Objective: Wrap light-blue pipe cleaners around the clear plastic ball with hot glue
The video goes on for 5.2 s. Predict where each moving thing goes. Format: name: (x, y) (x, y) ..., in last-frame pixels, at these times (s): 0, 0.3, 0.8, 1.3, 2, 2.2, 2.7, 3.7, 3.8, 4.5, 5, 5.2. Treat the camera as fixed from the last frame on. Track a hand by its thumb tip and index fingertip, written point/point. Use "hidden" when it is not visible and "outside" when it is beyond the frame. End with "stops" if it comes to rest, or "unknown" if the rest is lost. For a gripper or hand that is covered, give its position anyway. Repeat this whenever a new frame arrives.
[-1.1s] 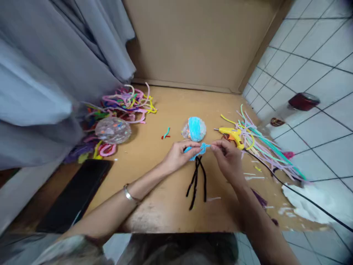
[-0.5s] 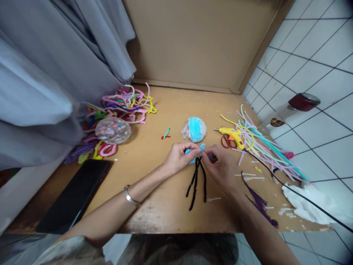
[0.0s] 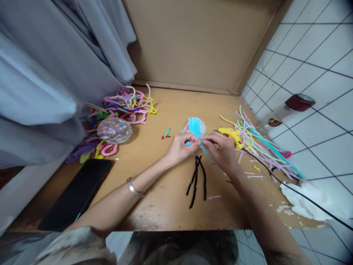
long coiled light-blue pipe cleaner: (196, 145) (196, 137) (195, 140) (195, 142) (195, 140) (191, 142) (192, 140) (208, 120) (233, 120) (208, 159) (195, 163) (192, 173)
short light-blue pipe cleaner: hidden (210, 153) (204, 147) (201, 157) (182, 137) (185, 132) (211, 132) (269, 107) (272, 106) (251, 110) (238, 119) (214, 137)
left hand: (203, 143)/(198, 146) (201, 129)/(197, 134) (199, 134)/(193, 141) (199, 135)/(193, 141) (196, 133)/(193, 134) (196, 131)/(195, 136) (191, 129)/(189, 137) (204, 152)/(200, 154) (205, 152)/(203, 155) (208, 158)/(202, 165) (200, 161)/(193, 170) (200, 171)/(185, 179)
right hand: (203, 142)/(199, 143) (204, 125)/(205, 124) (204, 136)/(201, 139) (223, 122)/(223, 127) (211, 130)/(213, 141) (206, 133)/(206, 141) (214, 127)/(213, 135) (252, 114)/(253, 120) (257, 113)/(256, 120) (241, 120)/(244, 125) (233, 126)/(236, 138) (221, 136)/(220, 148)

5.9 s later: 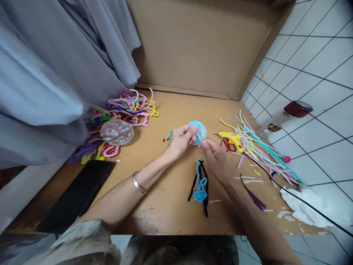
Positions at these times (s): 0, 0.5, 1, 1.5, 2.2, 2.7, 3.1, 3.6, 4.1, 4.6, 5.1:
short light-blue pipe cleaner: (199, 138) (206, 121) (200, 122) (217, 123) (216, 112) (220, 115) (216, 117) (223, 118) (215, 123) (211, 126) (209, 139)
left hand: (200, 124)/(200, 135) (195, 107)/(196, 118) (193, 107)/(195, 118) (200, 115)/(201, 115) (203, 122)/(203, 123) (206, 123)/(204, 133) (201, 119)/(198, 130) (199, 126)/(201, 122) (197, 124)/(198, 121) (198, 125)/(200, 127) (199, 126)/(200, 129)
right hand: (202, 141)/(199, 149) (212, 136)/(207, 138) (216, 113)/(213, 106) (211, 118)/(208, 121) (203, 122)/(205, 123) (209, 118)/(213, 123) (206, 119)/(210, 123) (215, 117)/(218, 124) (207, 122)/(211, 128) (210, 128)/(208, 128) (203, 131)/(203, 137)

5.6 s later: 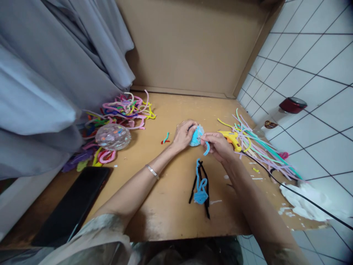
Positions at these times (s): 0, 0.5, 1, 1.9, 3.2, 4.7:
long coiled light-blue pipe cleaner: (201, 191) (201, 191) (201, 191) (202, 182) (212, 136) (206, 149)
short light-blue pipe cleaner: (206, 143) (216, 140) (205, 142) (204, 145) (204, 145) hidden
left hand: (196, 125)/(197, 129) (196, 128)/(196, 127) (198, 141)/(199, 127) (206, 131)/(201, 141) (190, 118)/(188, 134) (208, 137)/(205, 141)
right hand: (201, 137)/(203, 144) (216, 145)/(221, 154) (204, 149)/(203, 151) (209, 155)/(201, 154) (220, 140)/(220, 150) (212, 144)/(212, 142)

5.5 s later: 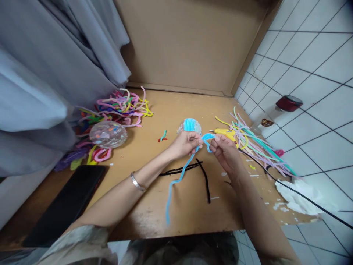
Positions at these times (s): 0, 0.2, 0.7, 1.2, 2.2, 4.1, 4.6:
long coiled light-blue pipe cleaner: (201, 144) (202, 144) (205, 147) (201, 151) (203, 152) (208, 138) (206, 138)
right hand: (214, 138)/(217, 142) (216, 136)/(216, 141) (215, 137)/(215, 143) (207, 141)/(205, 147) (213, 143)/(221, 152) (217, 137)/(216, 141) (210, 140)/(210, 139)

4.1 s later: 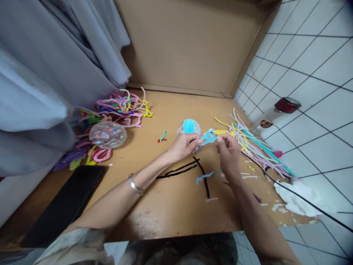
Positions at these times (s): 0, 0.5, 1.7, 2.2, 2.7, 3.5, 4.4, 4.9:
long coiled light-blue pipe cleaner: (207, 138) (205, 139) (208, 145) (203, 147) (205, 150) (202, 145) (201, 142) (202, 141)
left hand: (202, 141)/(196, 150) (204, 140)/(197, 148) (208, 134)/(194, 140) (203, 132)/(199, 138) (207, 149)/(200, 151) (203, 146)/(203, 143) (204, 144)/(201, 140) (203, 145)/(204, 143)
right hand: (217, 138)/(215, 142) (209, 141)/(209, 140) (213, 143)/(213, 147) (208, 142)/(208, 148) (209, 144)/(209, 149) (207, 144)/(206, 147) (209, 143)/(210, 148) (205, 145)/(201, 147)

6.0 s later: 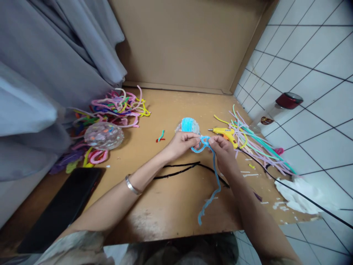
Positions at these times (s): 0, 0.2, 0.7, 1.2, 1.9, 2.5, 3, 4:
long coiled light-blue pipe cleaner: (204, 144) (202, 147) (202, 146) (199, 148) (196, 156) (192, 146) (196, 142) (194, 145)
left hand: (202, 140)/(199, 147) (200, 141)/(196, 150) (195, 141)/(194, 149) (201, 140)/(196, 147) (202, 145)/(197, 150) (193, 130)/(183, 138) (192, 123)/(182, 137) (191, 127)/(187, 138)
right hand: (209, 139)/(208, 143) (204, 143)/(202, 141) (205, 144)/(204, 141) (203, 147)/(200, 148) (199, 148)/(203, 154) (192, 134)/(199, 142) (201, 133)/(199, 135) (197, 142)/(200, 149)

